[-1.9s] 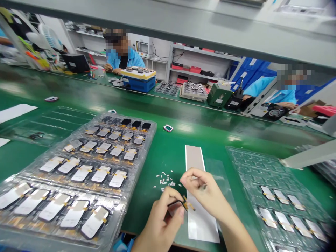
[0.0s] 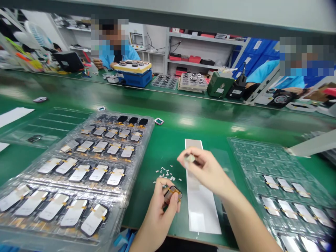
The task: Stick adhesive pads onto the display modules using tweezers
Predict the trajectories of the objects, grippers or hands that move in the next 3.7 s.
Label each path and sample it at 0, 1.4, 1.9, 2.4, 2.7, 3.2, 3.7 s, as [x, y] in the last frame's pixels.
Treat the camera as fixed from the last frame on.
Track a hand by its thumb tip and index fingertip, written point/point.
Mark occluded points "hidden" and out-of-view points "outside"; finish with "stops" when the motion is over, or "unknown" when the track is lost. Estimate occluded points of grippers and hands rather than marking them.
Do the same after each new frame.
black tweezers with taped handle: [193, 160] [225, 185] [246, 205] [237, 210] [236, 209] [235, 210] [244, 213]
display module with orange flex cable: [172, 195] [197, 205] [188, 193] [190, 197] stops
beige adhesive pad: hidden hidden [201, 192] [193, 194] [193, 194] [193, 194] [189, 195]
left hand: [176, 190]/[172, 191] [195, 207]/[204, 203] [191, 189]/[190, 192] [188, 188]/[187, 192] [188, 188]/[187, 192] [189, 187]/[189, 193] [196, 190]/[185, 195]
right hand: [180, 158]/[181, 164] [209, 184]/[207, 188] [222, 196]/[229, 197] [212, 200]/[219, 202] [211, 200]/[219, 203] [211, 200]/[218, 202] [220, 201]/[226, 203]

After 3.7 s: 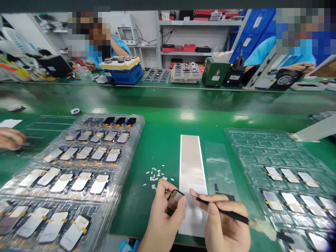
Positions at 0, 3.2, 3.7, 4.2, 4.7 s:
black tweezers with taped handle: [236, 216] hidden hidden [208, 223] [182, 209]
display module with orange flex cable: [175, 200] hidden hidden hidden [90, 122]
display module with orange flex cable: [109, 120] [106, 121] [99, 116] [141, 216] [160, 192]
left hand: [184, 192]/[175, 197] [110, 119]/[108, 114] [108, 116]/[107, 110] [150, 209]/[152, 208] [169, 188]/[172, 189]

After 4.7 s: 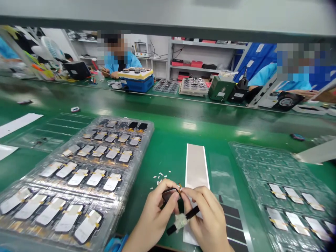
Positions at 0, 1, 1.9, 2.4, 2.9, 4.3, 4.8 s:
black tweezers with taped handle: [190, 214] [189, 187] [198, 187] [197, 193] [201, 201] [221, 196] [233, 198]
display module with orange flex cable: [170, 195] [179, 232] [167, 196] [168, 198] [173, 198] [194, 219] [191, 211]
left hand: [179, 192]/[180, 195] [183, 235]/[189, 239] [169, 191]/[168, 196] [171, 193]/[170, 196] [175, 191]/[175, 198] [191, 221]/[197, 224] [190, 212]/[197, 211]
right hand: [186, 197]/[182, 192] [180, 180]/[183, 188] [172, 187]/[175, 197] [172, 192]/[176, 198] [178, 193]/[180, 202] [206, 190]/[204, 193] [222, 194]/[226, 196]

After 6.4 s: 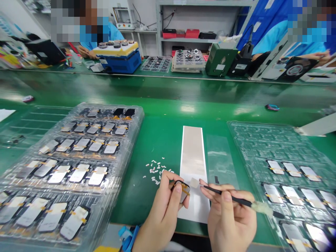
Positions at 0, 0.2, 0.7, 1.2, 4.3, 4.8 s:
black tweezers with taped handle: [238, 200] [238, 200] [237, 199] [230, 206] hidden hidden
beige adhesive pad: [194, 183] [194, 183] [192, 184] [183, 187] hidden hidden
left hand: [179, 182]/[182, 189] [181, 184]/[180, 189] [182, 185]/[179, 185] [177, 184]/[180, 183] [111, 114]/[111, 109] [124, 110]/[122, 105]
right hand: [224, 189]/[230, 193] [223, 189]/[229, 193] [223, 189]/[229, 193] [213, 195]/[220, 201] unknown

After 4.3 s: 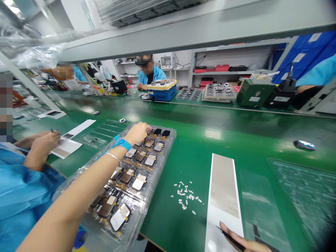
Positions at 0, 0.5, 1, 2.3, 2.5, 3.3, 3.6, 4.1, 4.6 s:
black tweezers with taped handle: hidden hidden outside [228, 218] [208, 201] [210, 202] [211, 206] [218, 191] [283, 230]
display module with orange flex cable: [157, 132] [158, 131] [168, 163] [189, 237] [188, 226] [184, 210] [183, 209] [185, 211] [235, 245]
left hand: [152, 132]/[152, 128] [162, 130]/[161, 126] [167, 164]/[174, 166] [199, 236]/[203, 246] [196, 226]/[197, 233] [185, 207]/[185, 211] [185, 206]/[185, 211] [186, 206]/[185, 212] [234, 248]/[247, 251]

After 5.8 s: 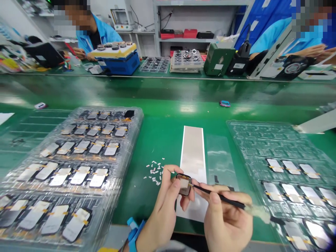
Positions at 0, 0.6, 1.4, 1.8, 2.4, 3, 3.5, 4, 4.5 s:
black tweezers with taped handle: [231, 202] [229, 200] [231, 202] [269, 194] [250, 185] [253, 185] [260, 185] [301, 221] [298, 240]
display module with orange flex cable: [184, 184] [183, 185] [181, 185] [189, 189] [211, 200] [212, 197] [208, 197] [206, 191] [203, 194]
left hand: [178, 174]/[184, 178] [179, 177]/[183, 180] [181, 179]/[181, 181] [189, 185]/[187, 186] [214, 200]/[219, 199] [213, 198]/[220, 200] [214, 197]/[216, 198] [211, 193]/[218, 206] [209, 194]/[220, 186]
right hand: [213, 191]/[224, 197] [214, 191]/[224, 195] [217, 192]/[228, 197] [248, 182]/[258, 185] [236, 181]/[241, 179] [236, 180]/[241, 179] [244, 178]/[250, 181] [268, 203]/[286, 211] [252, 212]/[280, 227]

